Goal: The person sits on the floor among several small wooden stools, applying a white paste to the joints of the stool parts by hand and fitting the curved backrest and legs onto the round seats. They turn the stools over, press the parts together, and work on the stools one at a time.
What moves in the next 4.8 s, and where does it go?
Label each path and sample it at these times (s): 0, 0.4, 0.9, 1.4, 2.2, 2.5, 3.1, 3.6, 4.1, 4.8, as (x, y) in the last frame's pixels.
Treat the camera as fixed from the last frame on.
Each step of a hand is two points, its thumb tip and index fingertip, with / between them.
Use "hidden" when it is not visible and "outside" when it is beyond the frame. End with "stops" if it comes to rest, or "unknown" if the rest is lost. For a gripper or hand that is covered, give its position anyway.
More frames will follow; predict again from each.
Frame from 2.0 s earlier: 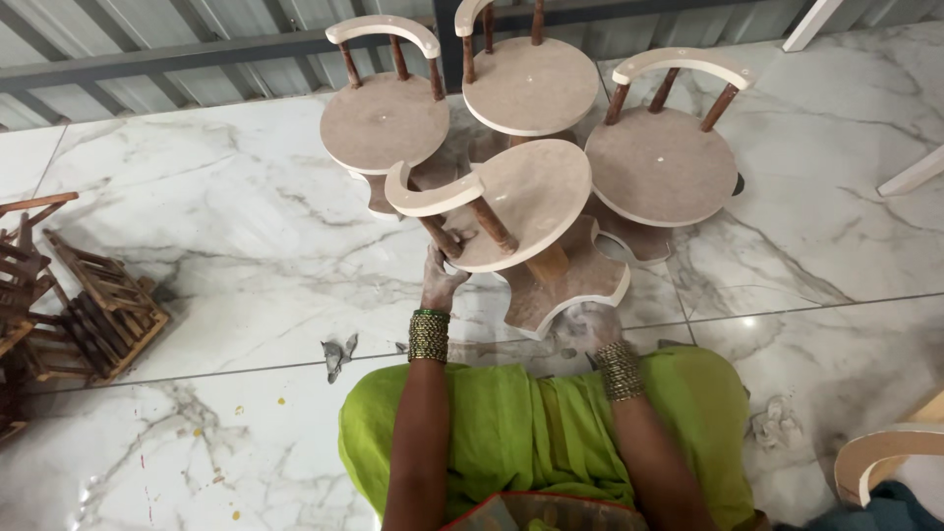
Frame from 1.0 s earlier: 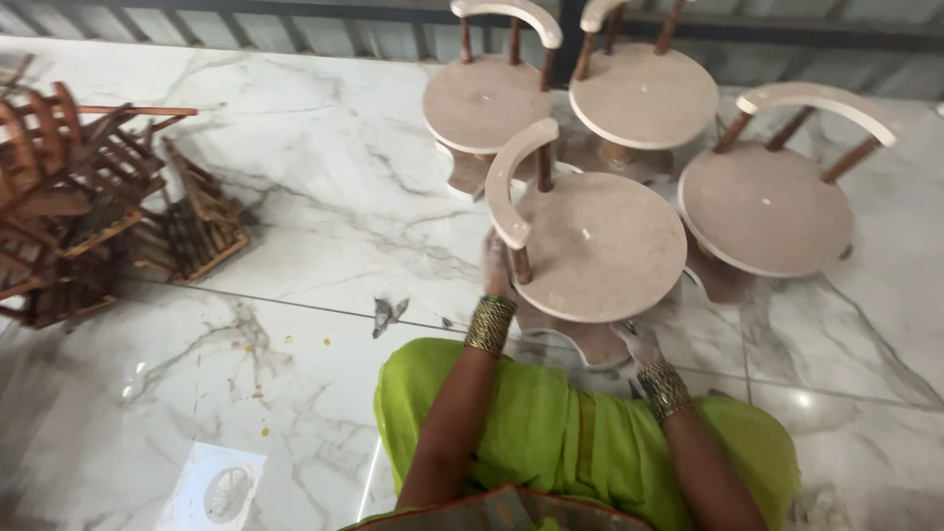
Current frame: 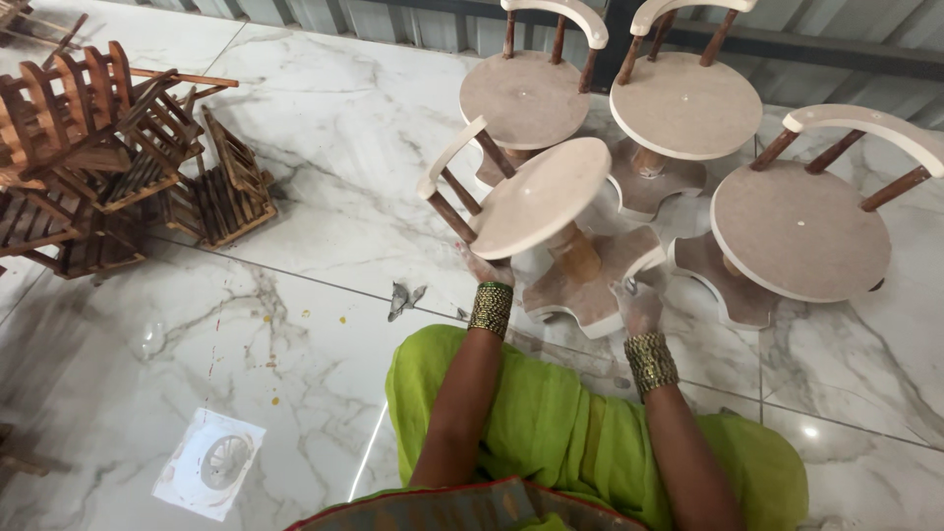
small wooden stool with curved backrest: (546, 214) (524, 206) (515, 206) (494, 215) (469, 172) (416, 161) (423, 175) (440, 183) (439, 193) (443, 187)
small grey piece of sandpaper: (631, 288) (610, 263) (605, 270) (583, 271) (694, 307) (726, 309) (700, 303) (697, 311) (707, 347) (737, 361)
left hand: (443, 232)/(466, 205) (435, 213)/(466, 194) (476, 223)/(485, 208) (493, 215)/(484, 203) (441, 155)/(440, 147) (398, 142)/(401, 136) (404, 161)/(410, 155) (421, 182)/(428, 175) (472, 211)/(476, 203) (480, 214)/(487, 211)
right hand: (604, 271)/(617, 285) (586, 251)/(601, 259) (578, 260)/(597, 270) (563, 266)/(585, 269) (678, 290)/(678, 291) (708, 290)/(708, 297) (684, 286)/(683, 289) (683, 296)/(682, 298) (691, 327)/(687, 326) (719, 335)/(712, 334)

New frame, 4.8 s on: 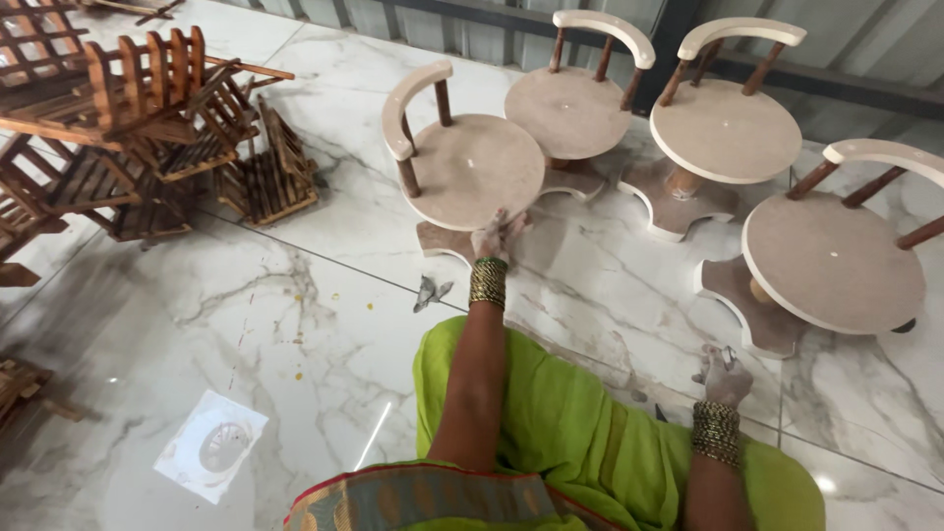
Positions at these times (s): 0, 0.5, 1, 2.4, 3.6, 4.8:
small wooden stool with curved backrest: (469, 176) (464, 162) (451, 168) stops
small wooden stool with curved backrest: (832, 261) (832, 261) (832, 261) (825, 261) (728, 308) (716, 316)
small grey piece of sandpaper: (726, 357) (718, 336) (713, 333) hidden (809, 316) (757, 296)
left hand: (502, 196)/(509, 195) (515, 168)/(521, 167) (542, 182)/(542, 182) (538, 205)/(543, 202) (614, 292)/(620, 283) (653, 292)/(658, 292)
right hand: (711, 331)/(705, 331) (703, 315)/(701, 318) (699, 314)/(696, 314) (836, 264)/(851, 281) (814, 305)/(821, 297) (758, 281)/(763, 280)

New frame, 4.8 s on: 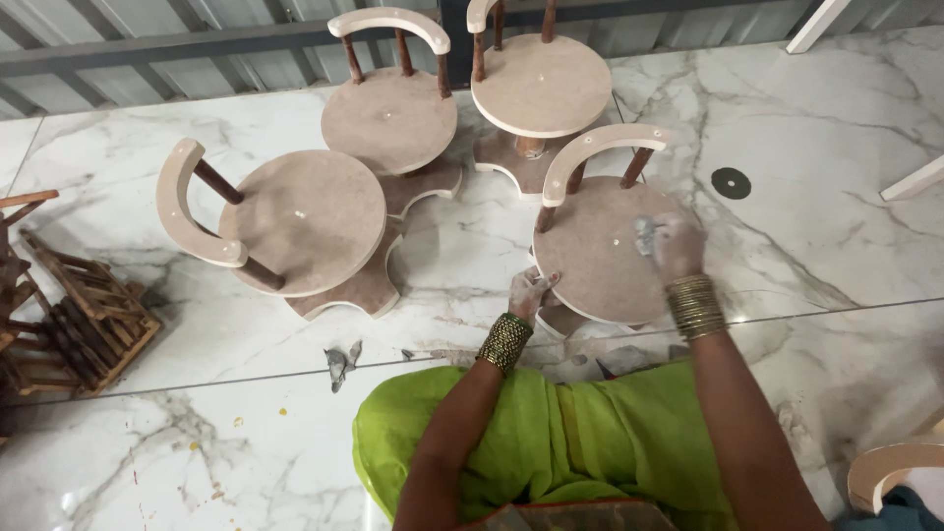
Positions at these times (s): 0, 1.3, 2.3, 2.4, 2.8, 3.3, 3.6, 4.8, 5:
small wooden stool with curved backrest: (615, 248) (575, 257) (571, 257) stops
small grey piece of sandpaper: (646, 236) hidden hidden hidden (600, 252) (617, 233) (607, 236) (573, 247) (567, 257)
left hand: (558, 270)/(562, 266) (527, 263)/(491, 241) (524, 264)/(485, 241) (523, 264)/(484, 241) (523, 264)/(485, 242) (525, 264)/(495, 250) (527, 263)/(506, 253) stops
right hand: (641, 222)/(645, 218) (582, 306)/(568, 288) (548, 268)/(542, 248) (548, 292)/(534, 266) (599, 238)/(599, 229) (606, 218)/(606, 210) (607, 135)/(611, 130) (571, 273)/(556, 255) (568, 266)/(555, 248)

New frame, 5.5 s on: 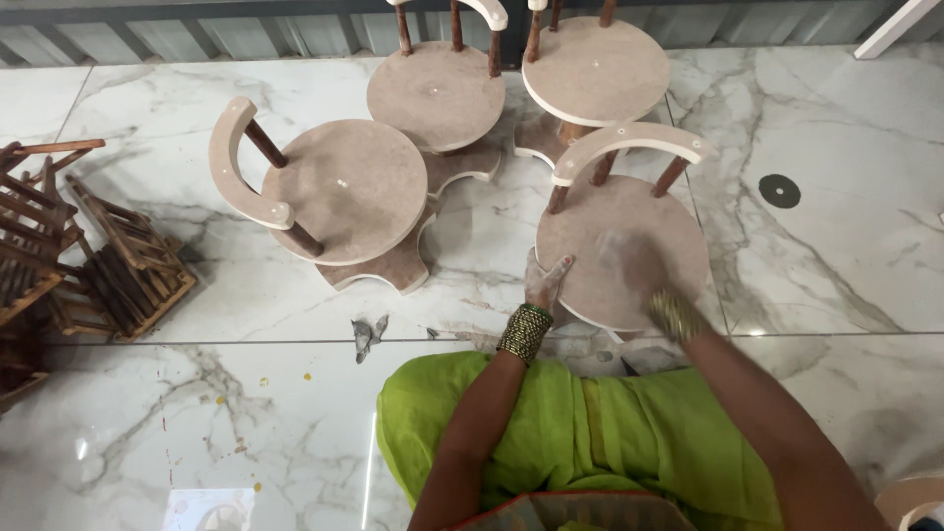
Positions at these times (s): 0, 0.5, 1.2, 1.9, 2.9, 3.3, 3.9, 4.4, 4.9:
small wooden stool with curved backrest: (622, 251) (624, 255) (643, 249) (649, 256) (649, 260) (645, 244) (628, 220) (635, 248) (640, 263)
small grey piece of sandpaper: (609, 248) (701, 265) (750, 232) hidden hidden hidden (700, 168) (715, 220) (731, 297)
left hand: (573, 251)/(551, 237) (576, 269)/(535, 259) (591, 270)/(551, 251) (594, 275)/(549, 263) (568, 272)/(536, 263) (586, 259)/(547, 243) (584, 189)/(569, 160) (543, 222)/(520, 206) (624, 282)/(600, 272)
right hand: (608, 269)/(597, 248) (703, 261)/(696, 247) (737, 209)/(740, 207) (733, 291)/(733, 290) (731, 297)/(724, 297) (741, 261)/(741, 249) (684, 159)/(675, 152) (708, 204)/(708, 198) (721, 274)/(719, 275)

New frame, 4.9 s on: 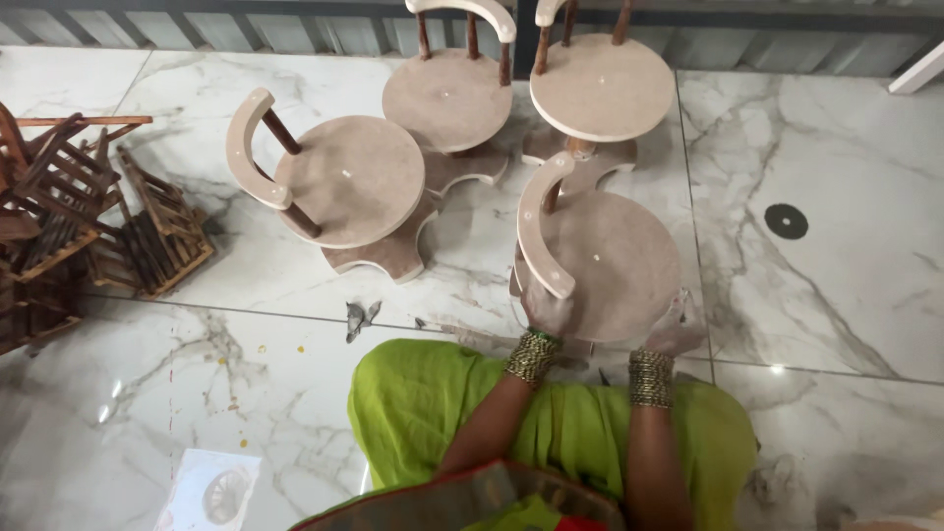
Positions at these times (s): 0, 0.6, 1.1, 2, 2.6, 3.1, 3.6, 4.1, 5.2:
small wooden stool with curved backrest: (597, 265) (595, 249) (567, 236) (525, 245) (524, 249) (524, 248) (524, 248) (523, 249) (526, 216)
small grey piece of sandpaper: (683, 307) hidden hidden (607, 209) (629, 251) (613, 243) (590, 312) (584, 339) (600, 235)
left hand: (577, 281)/(558, 270) (593, 278)/(589, 273) (488, 244)/(491, 246) (432, 245)/(446, 248) (432, 250)/(445, 253) (434, 251)/(447, 254) (431, 255)/(446, 258) (432, 255)/(446, 256) (524, 253)/(500, 246)
right hand: (673, 283)/(675, 285) (673, 216)/(653, 206) (632, 195)/(619, 187) (615, 200)/(610, 189) (615, 250)/(606, 244) (606, 243)/(599, 235) (595, 306)/(586, 295) (594, 339)/(582, 325) (594, 225)/(584, 214)

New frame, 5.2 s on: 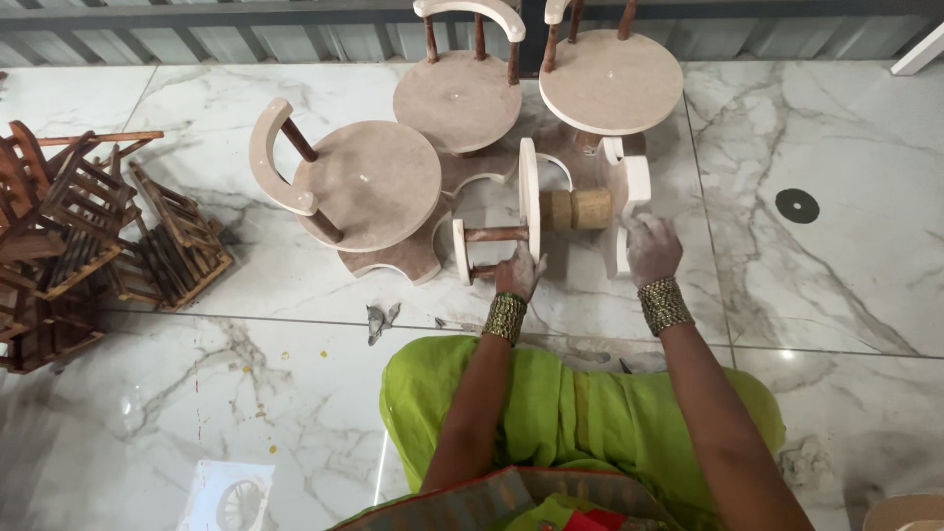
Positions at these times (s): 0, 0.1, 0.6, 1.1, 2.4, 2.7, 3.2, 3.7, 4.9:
small wooden stool with curved backrest: (546, 211) (546, 209) (553, 207) (570, 219) (746, 253) (743, 241) (725, 238) stops
small grey piece of sandpaper: (634, 224) (633, 243) (716, 299) (744, 306) (806, 349) (816, 342) (778, 331) (677, 321) (692, 310)
left hand: (554, 247)/(528, 240) (554, 243)/(528, 235) (563, 243)/(528, 217) (586, 257)/(546, 253) (814, 303)/(820, 281) (833, 321)/(830, 293) (550, 284)/(549, 273) (449, 267)/(456, 257) (436, 242)/(441, 232)
right hand: (628, 215)/(617, 205) (621, 232)/(610, 223) (710, 277)/(717, 273) (737, 283)/(769, 292) (831, 314)/(834, 308) (832, 305)/(824, 308) (785, 309)/(790, 310) (691, 305)/(691, 295) (692, 280)/(689, 271)

